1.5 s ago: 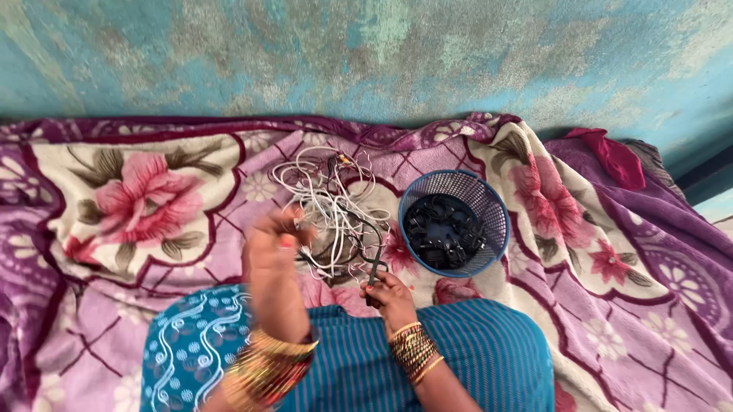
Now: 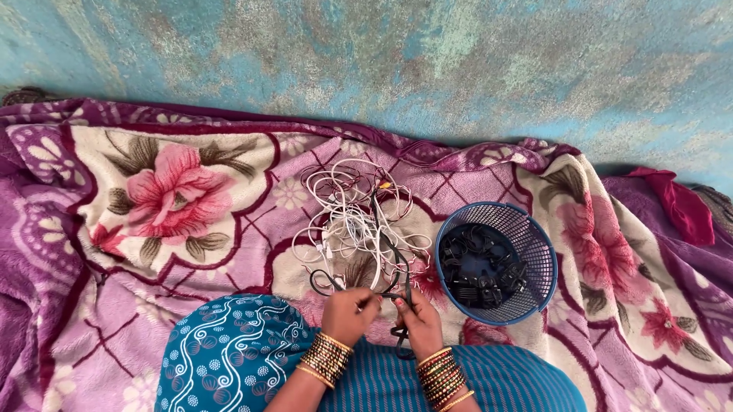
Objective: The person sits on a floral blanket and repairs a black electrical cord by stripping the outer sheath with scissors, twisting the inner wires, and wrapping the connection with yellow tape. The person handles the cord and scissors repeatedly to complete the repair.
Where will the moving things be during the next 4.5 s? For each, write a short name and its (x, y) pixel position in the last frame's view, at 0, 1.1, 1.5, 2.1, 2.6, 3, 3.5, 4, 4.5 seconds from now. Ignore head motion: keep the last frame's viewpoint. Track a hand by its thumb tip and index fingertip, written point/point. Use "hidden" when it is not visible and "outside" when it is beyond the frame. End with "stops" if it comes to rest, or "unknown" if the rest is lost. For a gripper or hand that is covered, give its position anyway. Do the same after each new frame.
black cord with yellow, red and white plugs: (395, 295) (398, 303) (384, 311) (390, 304) (400, 291) (401, 303) (399, 314) (383, 338) (398, 330)
left hand: (377, 301)/(376, 304) (339, 276)/(343, 269) (360, 308)/(370, 293) (364, 293)/(372, 279) (351, 281)/(347, 271) (340, 274)/(343, 268) (403, 358)/(408, 350) (359, 286)/(371, 284) (383, 316)/(387, 311)
right hand: (397, 302)/(393, 302) (444, 303)/(435, 312) (407, 308)/(419, 301) (405, 318)/(400, 331) (439, 299)/(434, 316) (431, 313)/(420, 342) (403, 310)/(389, 313) (400, 383)/(392, 390) (424, 314)/(412, 319)

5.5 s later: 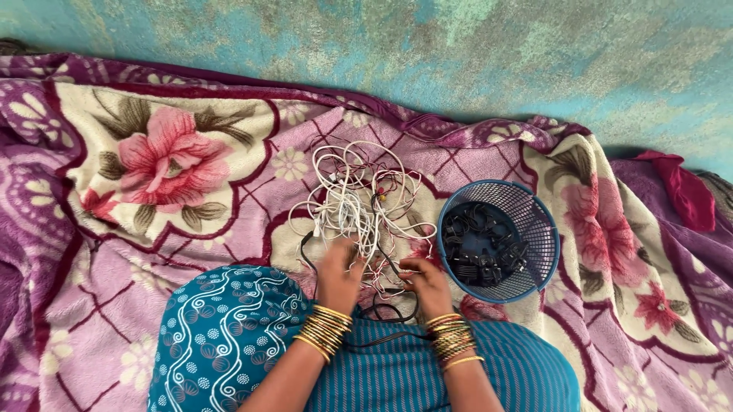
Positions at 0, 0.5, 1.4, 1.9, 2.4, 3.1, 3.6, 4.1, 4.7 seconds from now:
black cord with yellow, red and white plugs: (389, 311) (402, 302) (376, 318) (380, 315) (375, 329) (362, 348) (437, 336) (435, 325) (420, 324)
tangled bunch of white cables: (355, 204) (355, 204) (357, 214) (359, 218) (359, 218) (354, 222) (351, 221) (356, 210) (359, 111)
left hand: (359, 263)/(356, 240) (396, 308)/(391, 305) (365, 261)/(362, 240) (380, 282)/(376, 264) (374, 275)/(378, 264) (338, 245)/(340, 243) (336, 248)/(328, 240) (360, 263)/(350, 226) (377, 156)/(346, 114)
right hand: (413, 276)/(403, 262) (418, 293)/(422, 276) (389, 365)/(419, 344) (382, 292)/(382, 286) (371, 303)/(370, 300) (381, 386)/(392, 384) (502, 345)/(494, 361) (480, 328)/(472, 346) (464, 302)/(452, 312)

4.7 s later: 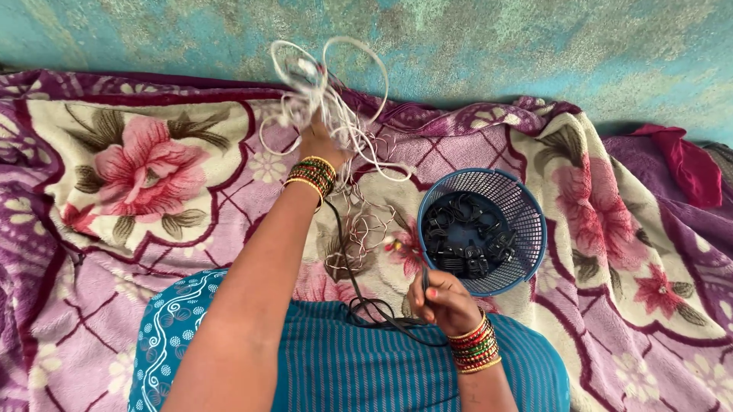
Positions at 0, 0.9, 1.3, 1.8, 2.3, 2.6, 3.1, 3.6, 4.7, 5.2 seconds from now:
black cord with yellow, red and white plugs: (392, 316) (386, 315) (380, 315) (395, 315) (393, 308) (387, 309) (367, 313) (364, 306) (370, 286) (362, 263)
tangled bunch of white cables: (326, 109) (329, 147) (329, 147) (329, 147) (329, 139) (326, 137) (319, 155) stops
left hand: (351, 152)/(317, 113) (321, 232)/(323, 237) (317, 264)/(296, 269) (367, 211)/(362, 206) (358, 203)/(345, 165) (342, 179)/(340, 181) (410, 253)/(396, 239) (408, 300)/(400, 273) (363, 298)/(358, 273) (346, 280)/(345, 259)
right hand: (434, 291)/(424, 303) (422, 277)/(414, 289) (420, 273)/(414, 283) (416, 268)/(409, 278) (411, 264)/(404, 276) (407, 263)/(400, 275) (389, 271)/(382, 279) (389, 291)/(394, 294) (375, 315)/(384, 306) (367, 282)/(371, 269)

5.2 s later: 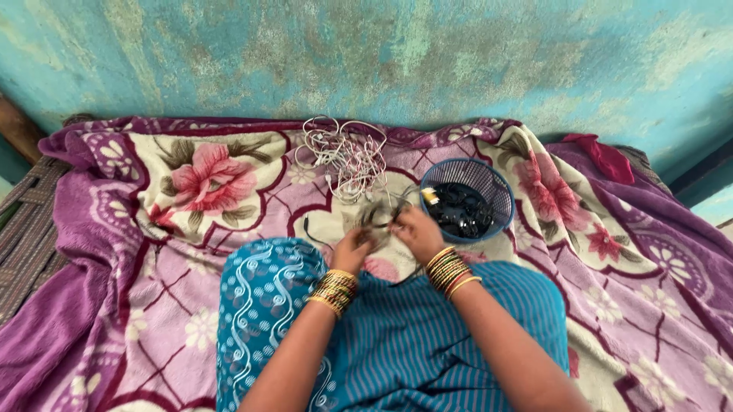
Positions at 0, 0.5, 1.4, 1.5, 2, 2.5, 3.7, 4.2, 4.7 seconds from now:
black cord with yellow, red and white plugs: (385, 222) (376, 252) (374, 241) (376, 241) (373, 247) (362, 249) (389, 254) (390, 259) (387, 254)
left hand: (373, 238)/(371, 226) (359, 235)/(354, 246) (370, 233)/(373, 220) (376, 240)/(381, 235) (373, 241)/(375, 244) (352, 233)/(356, 234) (386, 249)/(390, 255) stops
right hand: (391, 230)/(393, 223) (391, 257)/(388, 257) (383, 254)/(376, 257) (385, 253)/(377, 255) (379, 253)/(376, 256) (368, 260)/(370, 261) (398, 241)/(395, 231) (402, 246)/(397, 246) (396, 244)/(392, 237)

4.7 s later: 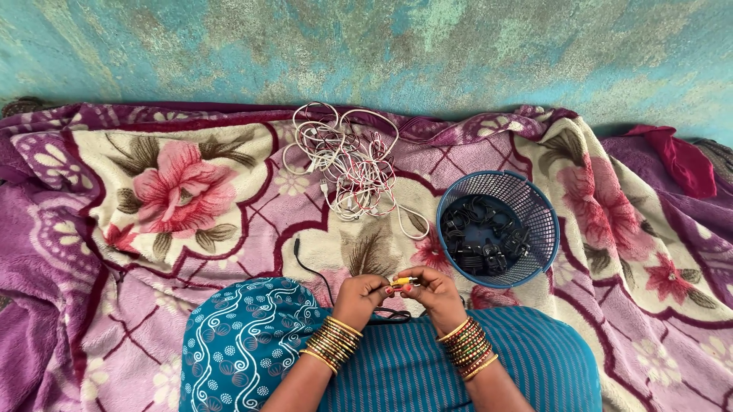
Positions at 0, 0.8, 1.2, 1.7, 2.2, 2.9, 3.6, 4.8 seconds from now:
black cord with yellow, red and white plugs: (393, 298) (400, 299) (402, 302) (378, 290) (372, 287) (375, 279) (365, 291) (364, 290)
left hand: (391, 292)/(391, 291) (399, 296)/(396, 294) (401, 300)/(402, 306) (375, 268)/(381, 271) (360, 262)/(362, 266) (361, 262)/(364, 255) (358, 268)/(359, 271) (338, 255)/(344, 255)
right hand: (405, 288)/(400, 274) (407, 277)/(403, 286) (413, 277)/(410, 286) (394, 285)/(382, 274) (382, 293)/(373, 302) (387, 289)/(380, 298) (370, 306)/(370, 312) (376, 307)/(375, 299)

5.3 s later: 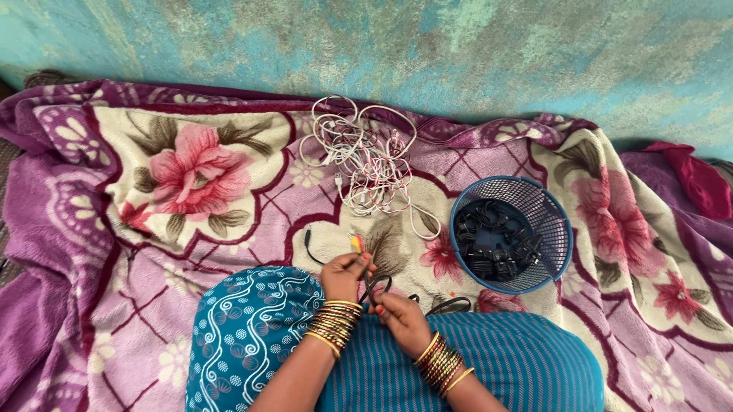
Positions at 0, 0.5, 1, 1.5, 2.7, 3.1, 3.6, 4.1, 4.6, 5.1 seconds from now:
black cord with yellow, red and white plugs: (372, 288) (401, 292) (389, 282) (402, 275) (396, 282) (397, 282) (392, 290) (399, 286) (393, 287) (390, 285)
left hand: (368, 256)/(371, 258) (399, 295)/(396, 293) (373, 253)/(383, 264) (395, 277)/(405, 264) (387, 278)/(388, 274) (389, 272)/(391, 269) (411, 280)/(411, 277) (407, 284)/(400, 269) (404, 281)/(401, 276) (399, 282)/(395, 278)
right hand: (380, 306)/(376, 310) (403, 293)/(397, 303) (403, 290)/(396, 302) (419, 279)/(411, 289) (405, 290)/(397, 280) (404, 290)/(398, 281) (397, 295)/(388, 280) (407, 284)/(400, 273) (397, 292)/(393, 273) (396, 294)/(394, 271)

